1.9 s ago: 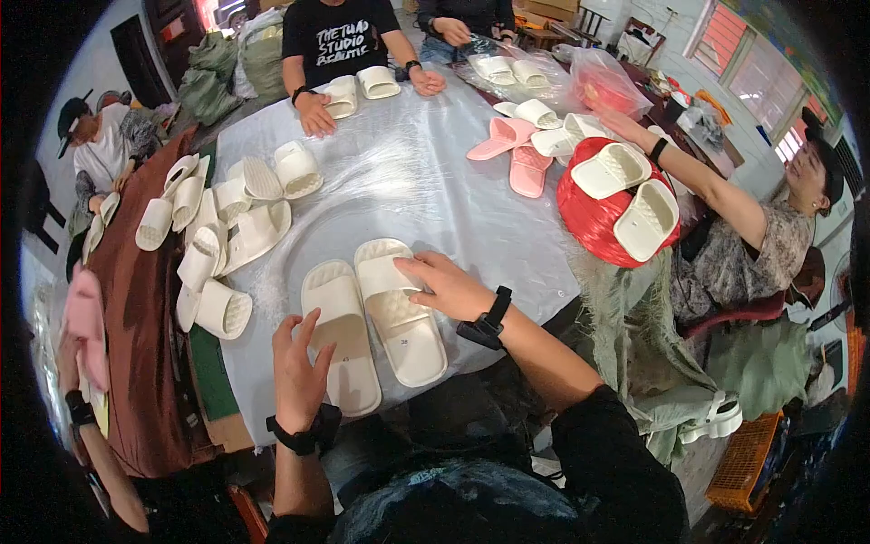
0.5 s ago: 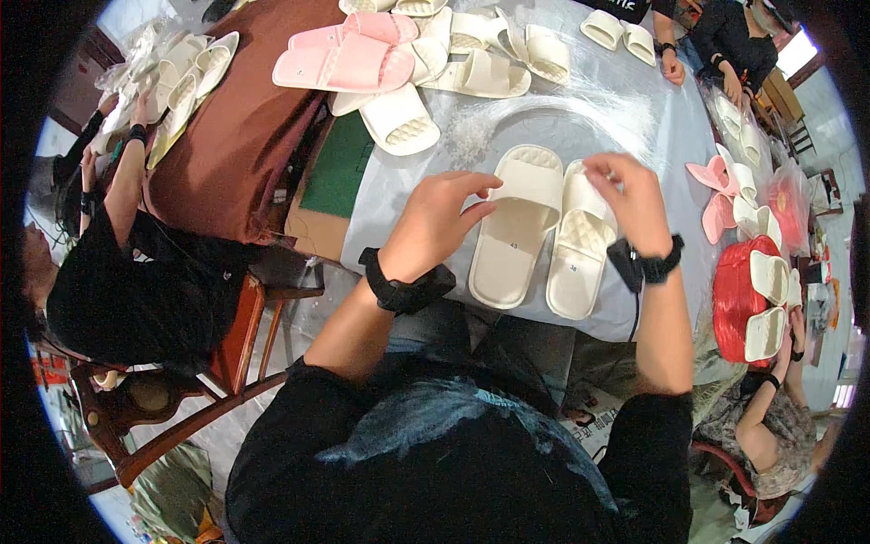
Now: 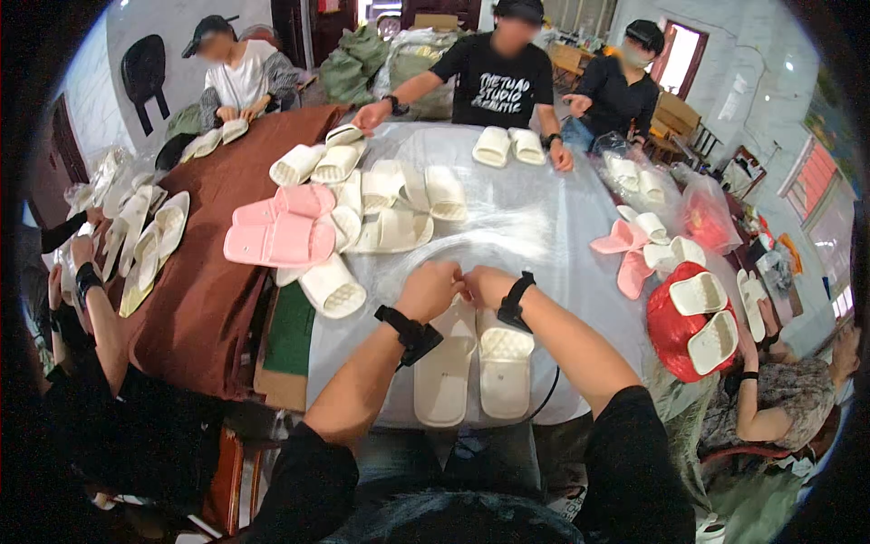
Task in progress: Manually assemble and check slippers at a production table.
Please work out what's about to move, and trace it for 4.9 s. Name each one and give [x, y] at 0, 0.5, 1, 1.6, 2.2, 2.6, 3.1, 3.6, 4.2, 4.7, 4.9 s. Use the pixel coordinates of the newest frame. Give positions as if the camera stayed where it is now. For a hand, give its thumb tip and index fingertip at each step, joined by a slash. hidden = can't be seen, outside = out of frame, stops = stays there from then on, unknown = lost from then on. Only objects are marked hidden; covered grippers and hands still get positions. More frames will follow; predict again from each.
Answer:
thin clear plastic tie: [464, 279] [491, 270] [486, 270] [479, 285] [472, 289] [475, 289] [473, 289] stops
left hand: [461, 282]/[457, 278] [475, 289]/[470, 288] [465, 271]/[459, 272] [473, 289]/[470, 288] [470, 286]/[468, 290] [473, 290]/[473, 293] [468, 290]/[467, 291] [467, 293]/[468, 293] [464, 294]/[466, 293] stops
right hand: [474, 303]/[470, 298] [509, 261]/[507, 257] [516, 282]/[513, 277] [487, 284]/[490, 281] [480, 290]/[482, 288] [480, 293]/[483, 292] [480, 291]/[482, 289] [475, 294]/[477, 291] [474, 296]/[476, 295] [474, 294]/[477, 293] [466, 295]/[470, 292]

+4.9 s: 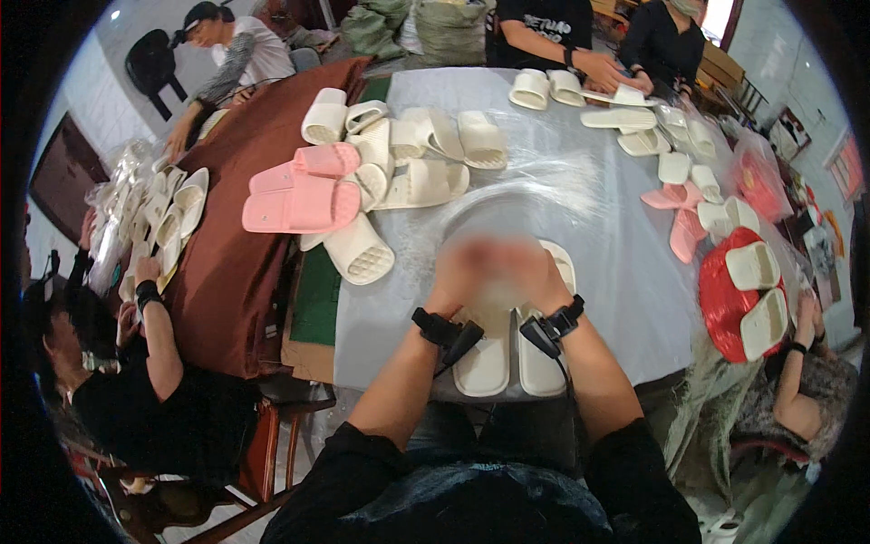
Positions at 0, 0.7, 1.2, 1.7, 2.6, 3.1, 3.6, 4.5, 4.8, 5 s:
white slipper: [484, 340] [484, 340] [484, 340] [484, 340] [505, 326] [663, 188] [711, 231] [690, 233] stops
white slipper: [542, 347] [542, 347] [542, 347] [542, 347] [565, 301] [716, 197] [741, 214] [742, 227] stops
pink slipper: [300, 207] [300, 207] [300, 207] [300, 207] [300, 207] [300, 207] [300, 207] [310, 157] [397, 222] [517, 313]
pink slipper: [310, 165] [310, 165] [310, 165] [310, 165] [310, 165] [310, 165] [310, 165] [315, 115] [354, 146] [464, 277]
left hand: [497, 254]/[499, 253] [499, 256]/[501, 254] [503, 254]/[503, 254] [500, 253]/[500, 253] [505, 287]/[502, 284] [432, 329]/[429, 324] [308, 254]/[300, 243] [290, 143]/[292, 130] [345, 208]/[344, 175] [496, 333]/[472, 280]
right hand: [505, 260]/[509, 255] [511, 260]/[513, 256] [512, 259]/[514, 256] [509, 259]/[512, 255] [514, 341]/[531, 316] [666, 189]/[688, 190] [698, 209]/[709, 211] [611, 284]/[609, 264] [525, 341]/[564, 236] [502, 359]/[566, 266]

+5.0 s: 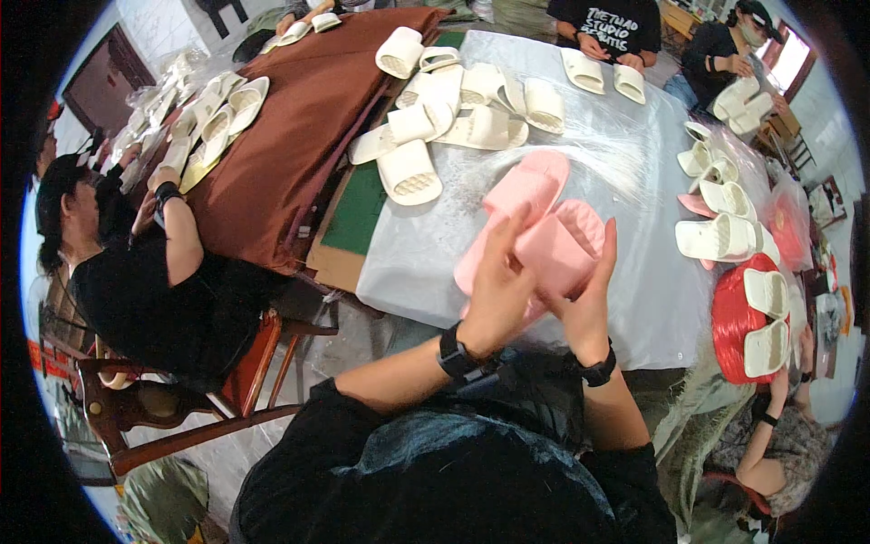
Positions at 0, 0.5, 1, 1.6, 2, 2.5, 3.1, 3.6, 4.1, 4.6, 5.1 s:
pink slipper: [555, 254] [571, 269] [560, 264] [567, 264] [569, 255] stops
pink slipper: [517, 204] [518, 257] stops
thin clear plastic tie: hidden hidden hidden hidden [628, 170] [600, 149] [617, 144] [694, 160] [818, 232] [729, 305] [706, 317]
left hand: [533, 267]/[523, 209] [512, 253]/[521, 227] [532, 257]/[534, 220] [541, 249]/[548, 217] [490, 193]/[500, 173] [476, 177]/[493, 157] [583, 177]/[588, 156] [548, 158]/[568, 151] [544, 159]/[563, 141] [514, 212]/[519, 203] [547, 263]/[565, 261]
right hand: [533, 293]/[608, 221] [592, 261]/[599, 243] [622, 224]/[624, 209] [573, 229]/[575, 222] [634, 177]/[635, 170] [612, 145]/[610, 146] [637, 131]/[640, 133] [729, 159]/[727, 161] [831, 241]/[836, 221] [768, 328]/[759, 341] [785, 379]/[766, 385]

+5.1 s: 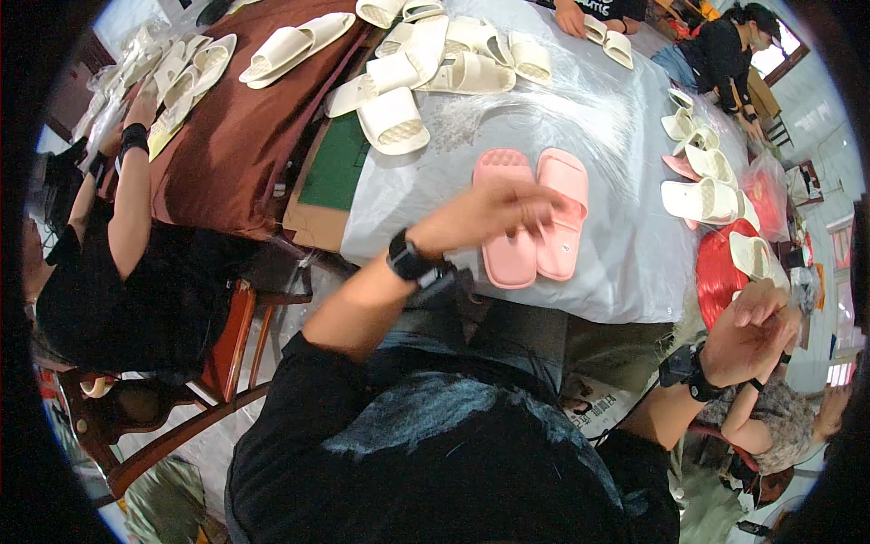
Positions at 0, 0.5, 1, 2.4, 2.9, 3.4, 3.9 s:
thin clear plastic tie: [707, 265] [601, 304] [524, 287] [497, 185] [494, 181] [501, 175] [570, 169]
left hand: [549, 211]/[563, 210] [510, 292]/[510, 301] [518, 278]/[520, 277] [484, 149]/[472, 148] [482, 156]/[467, 154] [486, 134]/[477, 136] [567, 142]/[557, 140]
right hand: [784, 325]/[767, 331] [739, 319]/[733, 330] [532, 297]/[537, 294] [513, 229]/[516, 236] [510, 217]/[513, 223] [520, 224]/[523, 227] [590, 227]/[582, 236]

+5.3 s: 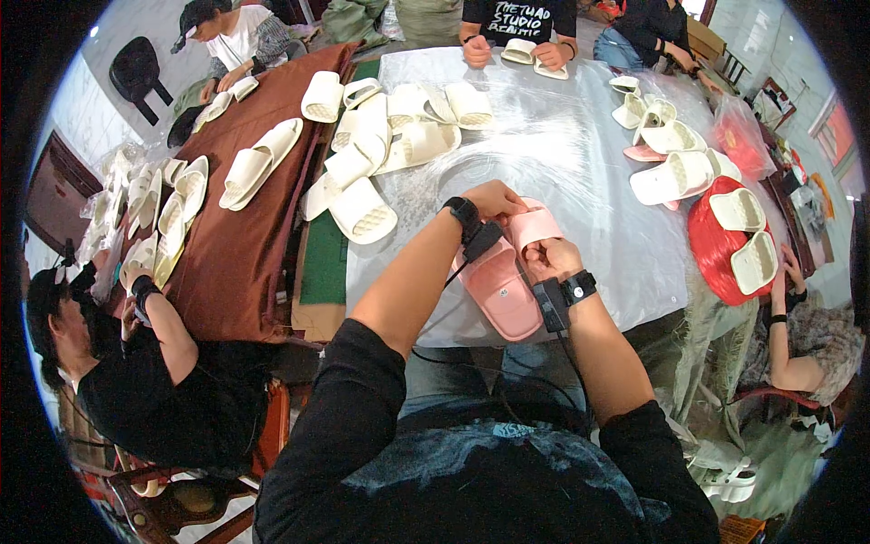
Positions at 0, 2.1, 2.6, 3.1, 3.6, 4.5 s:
pink slipper: [538, 245] [513, 239] stops
thin clear plastic tie: [526, 228] [495, 203] stops
left hand: [521, 210]/[521, 212] [490, 198]/[491, 204] stops
right hand: [536, 239]/[530, 241] [500, 205]/[501, 209] stops

